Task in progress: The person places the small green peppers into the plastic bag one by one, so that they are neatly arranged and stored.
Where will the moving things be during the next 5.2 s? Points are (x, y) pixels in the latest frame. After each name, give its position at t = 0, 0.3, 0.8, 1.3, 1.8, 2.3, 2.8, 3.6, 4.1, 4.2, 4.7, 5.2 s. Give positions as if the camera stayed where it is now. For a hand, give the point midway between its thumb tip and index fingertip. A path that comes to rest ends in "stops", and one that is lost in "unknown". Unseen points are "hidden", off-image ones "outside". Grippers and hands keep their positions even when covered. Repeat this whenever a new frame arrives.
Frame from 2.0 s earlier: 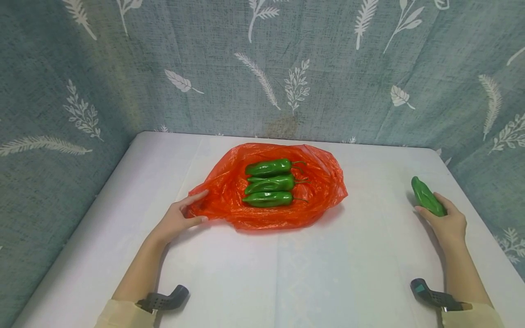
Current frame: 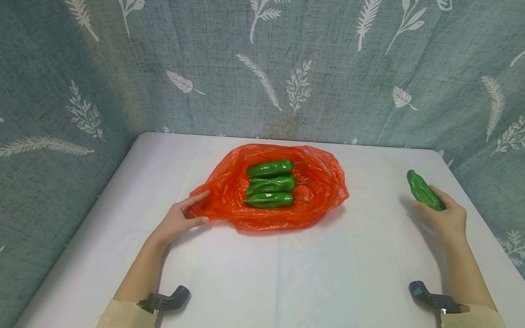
small green pepper: (425, 192) (419, 189) (410, 186) (398, 186) (381, 182) (365, 175) (346, 166) (305, 159) (284, 164) (282, 165) (273, 169) (270, 171)
right hand: (415, 192) (410, 190) (400, 186) (390, 186) (371, 182) (356, 175) (338, 167) (300, 161) (280, 165) (278, 166) (269, 169) (266, 172)

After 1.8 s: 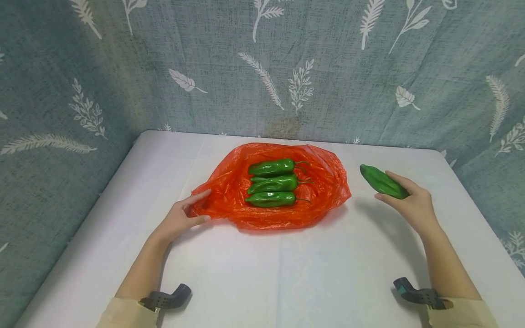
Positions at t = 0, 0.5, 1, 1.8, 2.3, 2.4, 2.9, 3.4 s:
small green pepper: (383, 182) (368, 174) (348, 166) (307, 159) (286, 163) (284, 164) (275, 168) (272, 171)
right hand: (374, 182) (358, 175) (340, 167) (302, 160) (282, 164) (279, 165) (271, 168) (268, 171)

